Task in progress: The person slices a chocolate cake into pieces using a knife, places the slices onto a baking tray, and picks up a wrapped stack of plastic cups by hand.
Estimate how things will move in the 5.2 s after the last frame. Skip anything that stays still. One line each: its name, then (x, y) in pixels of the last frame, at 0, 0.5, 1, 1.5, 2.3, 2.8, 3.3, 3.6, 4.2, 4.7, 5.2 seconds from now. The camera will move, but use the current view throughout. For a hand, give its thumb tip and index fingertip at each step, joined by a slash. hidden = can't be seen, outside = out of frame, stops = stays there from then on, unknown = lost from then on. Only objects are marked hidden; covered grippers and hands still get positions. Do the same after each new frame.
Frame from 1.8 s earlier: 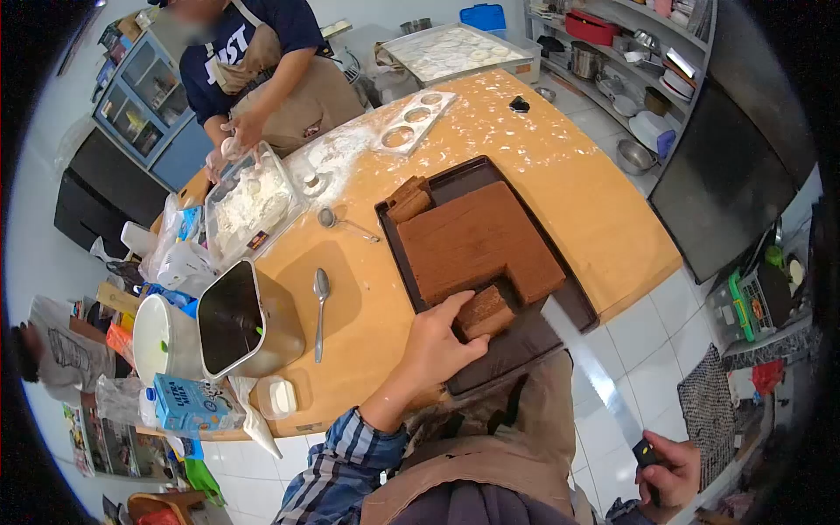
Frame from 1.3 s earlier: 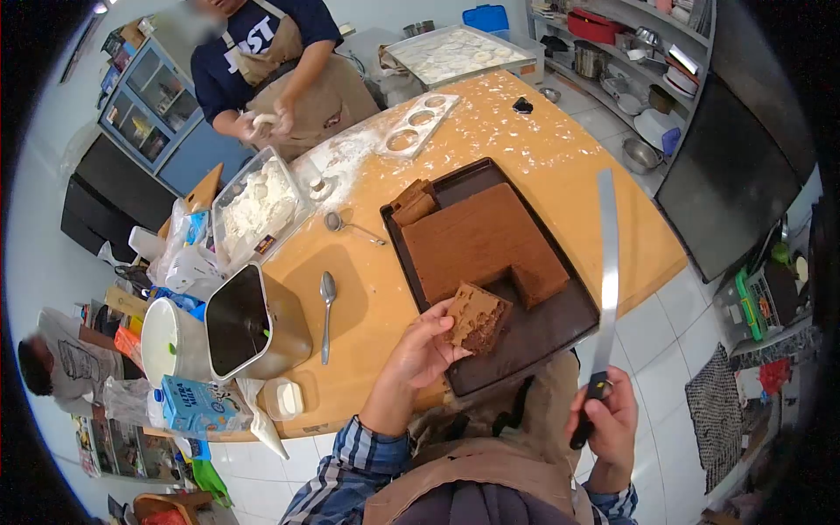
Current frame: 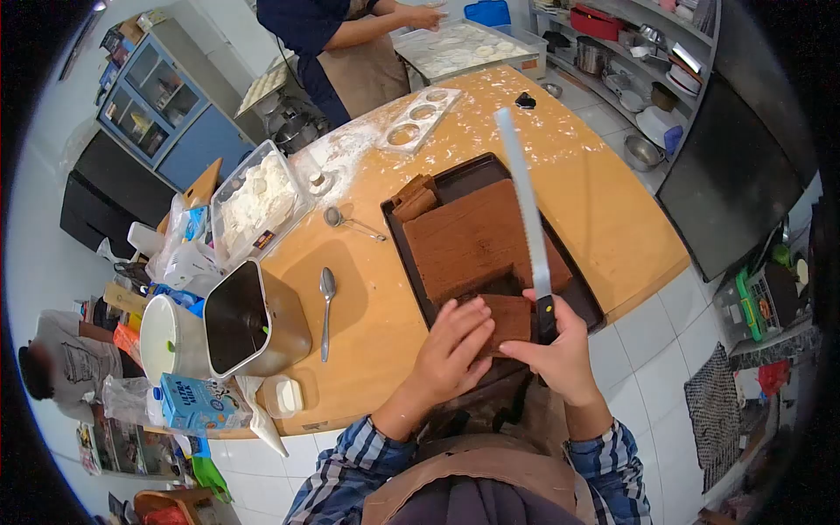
long serrated knife with black handle: (532, 230) (495, 242) (543, 287) (528, 315) (475, 354) (488, 333) (457, 371) (442, 389) (453, 374) (480, 348) (476, 345)
small block of chocolate cake: (501, 324) (482, 337) (443, 332) (434, 329) (434, 325) (430, 324) (437, 328) (426, 338) (432, 326) (445, 326) (443, 326)
left hand: (487, 352)/(489, 318) (445, 319)/(491, 319) (404, 338)/(443, 298) (406, 340)/(430, 296) (423, 322)/(430, 303) (426, 319)/(423, 304) (414, 334)/(426, 299) (395, 357)/(417, 305) (414, 335)/(421, 297) (443, 321)/(439, 304) (446, 321)/(439, 306)
right hand: (506, 344)/(524, 297) (490, 365)/(507, 307) (556, 390)/(565, 358) (543, 411)/(558, 389) (533, 414)/(534, 380) (526, 417)/(541, 394) (533, 416)/(526, 389) (528, 425)/(518, 400) (527, 425)/(525, 388) (536, 413)/(532, 377) (536, 413)/(530, 378)

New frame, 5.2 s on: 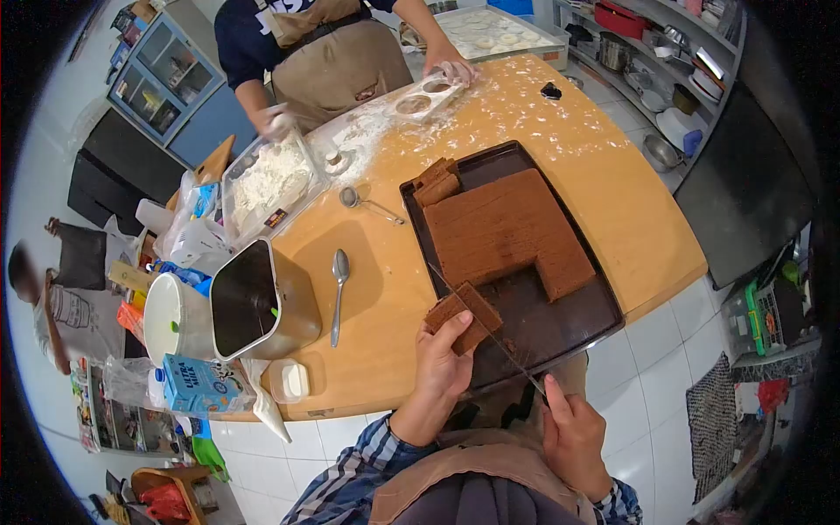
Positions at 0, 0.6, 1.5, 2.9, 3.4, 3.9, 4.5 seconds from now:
small block of chocolate cake: (463, 318) (460, 316) (461, 319) (466, 327) (472, 332) (469, 329) (476, 337)
left hand: (467, 312)/(460, 297) (459, 313)/(453, 292) (459, 316)/(457, 296) (463, 320)/(458, 301) (466, 332)/(465, 307) (442, 341)/(469, 291) (469, 339)/(478, 300)

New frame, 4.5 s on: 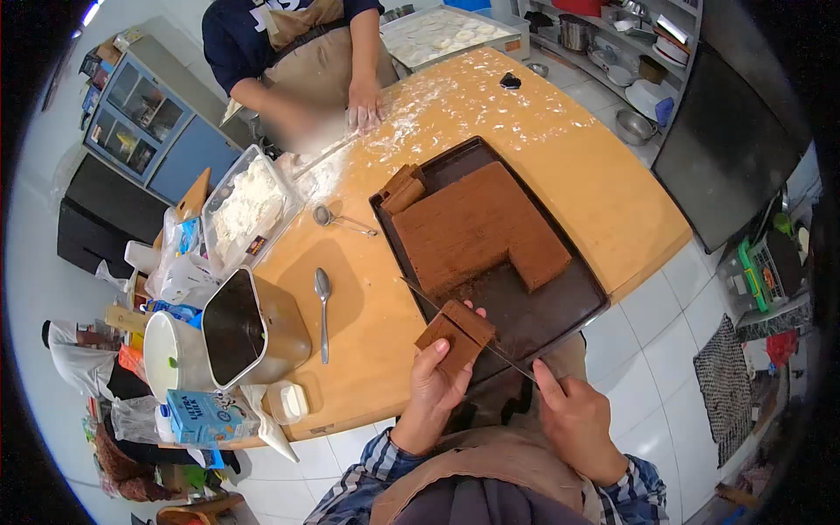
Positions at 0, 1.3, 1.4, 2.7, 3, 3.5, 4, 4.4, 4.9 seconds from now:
long serrated knife with black handle: (483, 344) (496, 340) (497, 340) (486, 351) (462, 360) stops
small block of chocolate cake: (454, 337) (468, 340) (465, 341) (430, 332) stops
left hand: (446, 341)/(453, 301) (463, 337)/(469, 313) (461, 335)/(465, 317) (420, 337)/(428, 297) (419, 336)/(425, 297) (417, 335)/(421, 296) (415, 335)/(421, 297) (415, 335)/(421, 299) (426, 339)/(424, 303)
right hand: (549, 401)/(540, 368) (545, 399)/(541, 365) (543, 397)/(542, 364) (538, 408)/(536, 375) (536, 414)/(524, 384) stops

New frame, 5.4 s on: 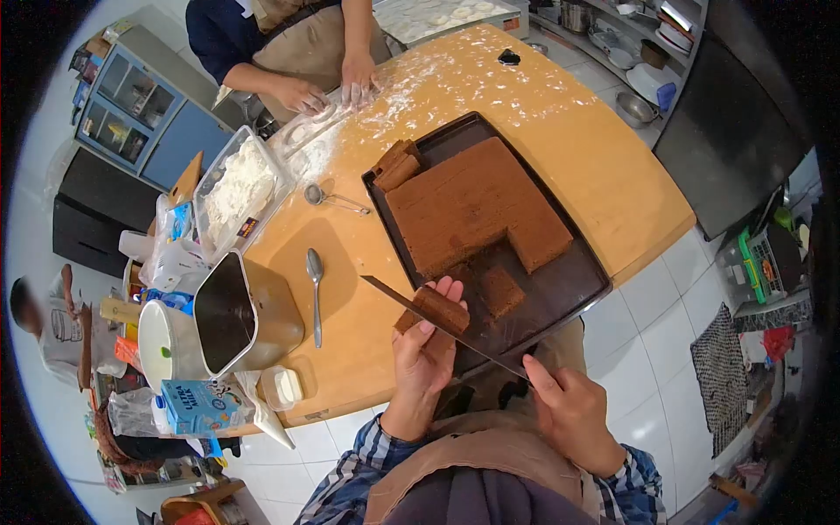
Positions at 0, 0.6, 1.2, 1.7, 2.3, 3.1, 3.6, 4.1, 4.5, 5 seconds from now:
long serrated knife with black handle: (459, 339) (463, 330) (473, 334) (472, 323) (493, 314) (454, 341) (455, 343) (456, 345) (455, 343) (454, 337)
small block of chocolate cake: (432, 318) (449, 322) (454, 324) (464, 328) (454, 334) (418, 320) (418, 319) (421, 318) (423, 318) (429, 317)
left hand: (430, 320)/(429, 284) (447, 322)/(448, 289) (450, 325)/(456, 291) (463, 328)/(471, 295) (462, 324)/(460, 301) (414, 326)/(419, 279) (416, 324)/(416, 279) (415, 320)/(423, 280) (422, 321)/(424, 282) (424, 319)/(432, 280)
right hand: (544, 392)/(527, 361) (542, 390)/(525, 353) (546, 397)/(532, 355) (539, 386)/(523, 347) (546, 382)/(544, 346) (523, 408)/(519, 372) (523, 406)/(518, 370) (532, 405)/(524, 370) (534, 401)/(524, 369) (530, 400)/(515, 360)

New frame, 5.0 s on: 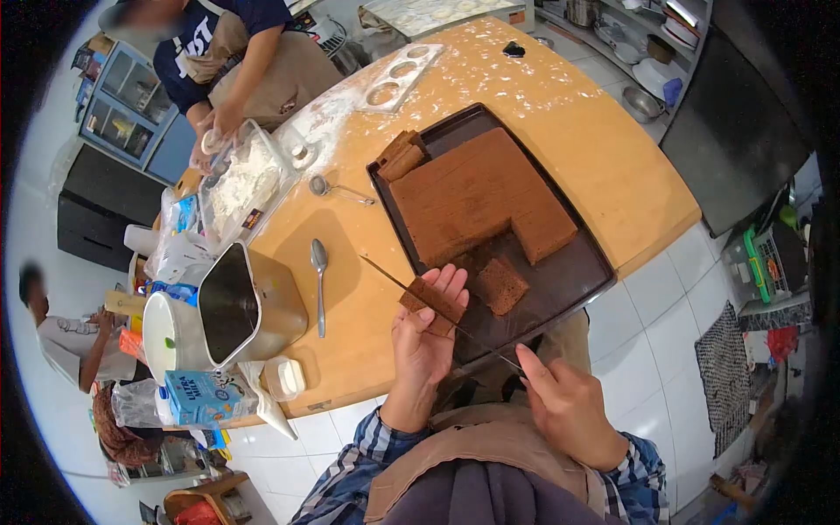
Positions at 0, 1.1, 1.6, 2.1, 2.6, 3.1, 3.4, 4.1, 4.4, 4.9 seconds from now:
long serrated knife with black handle: (457, 327) (453, 324) (458, 330) (457, 323) (473, 320) (536, 279) (562, 302) (568, 311) (573, 319) (576, 321)
small block of chocolate cake: (432, 306) (435, 308) (437, 312) (445, 313) (455, 313) (466, 300) (466, 299) (470, 291) (467, 291) (476, 288)
left hand: (426, 308)/(436, 269) (431, 309)/(439, 274) (432, 313)/(444, 277) (443, 317)/(452, 281) (450, 318)/(455, 282) (457, 317)/(457, 278) (447, 324)/(451, 281) (424, 308)/(451, 273) (415, 298)/(454, 275) (423, 306)/(453, 273)
right hand: (533, 392)/(518, 351) (526, 381)/(514, 344) (527, 385)/(516, 348) (527, 378)/(514, 342) (530, 384)/(524, 348) (575, 366)/(582, 329) (604, 377)/(610, 340) (624, 387)/(630, 350) stops

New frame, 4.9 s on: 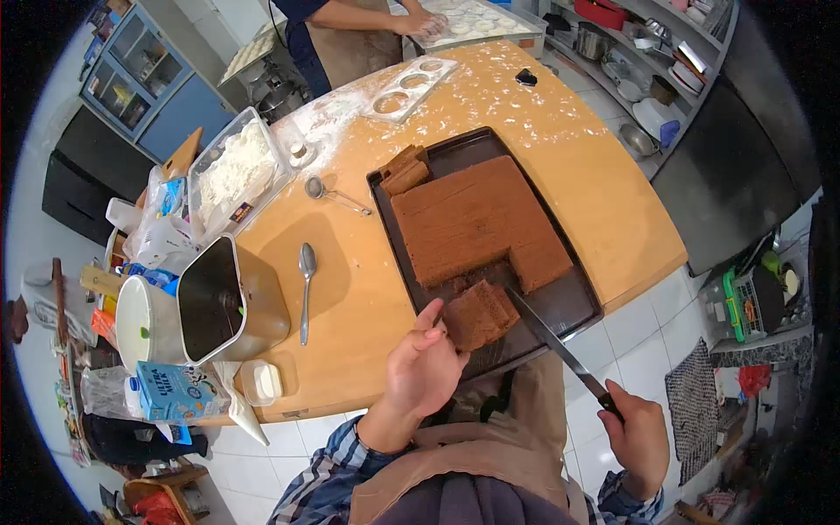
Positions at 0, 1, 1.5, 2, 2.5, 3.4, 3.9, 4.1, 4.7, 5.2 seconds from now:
long serrated knife with black handle: (563, 352) (565, 358) (558, 352) (542, 325) (499, 225) (622, 275) (671, 303) (667, 303) (629, 310) (604, 365)
small block of chocolate cake: (476, 315) (485, 318) (467, 314) (433, 307) (463, 313) (465, 236) (471, 133) (472, 141) (471, 150) (471, 150)
left hand: (423, 329)/(453, 297) (454, 327)/(474, 300) (416, 329)/(450, 298) (388, 323)/(424, 281) (431, 321)/(452, 287) (421, 211)/(458, 203) (483, 137)/(454, 113) (477, 158)/(453, 121) (548, 266)/(550, 215) (551, 284)/(560, 234)
right hand: (604, 417)/(612, 386) (602, 422)/(608, 389) (602, 425)/(610, 389) (600, 414)/(607, 372) (491, 354)/(501, 309) (577, 341)/(588, 300) (621, 371)/(633, 339) (617, 374)/(628, 342) (620, 398)/(633, 370) (619, 429)/(629, 395)

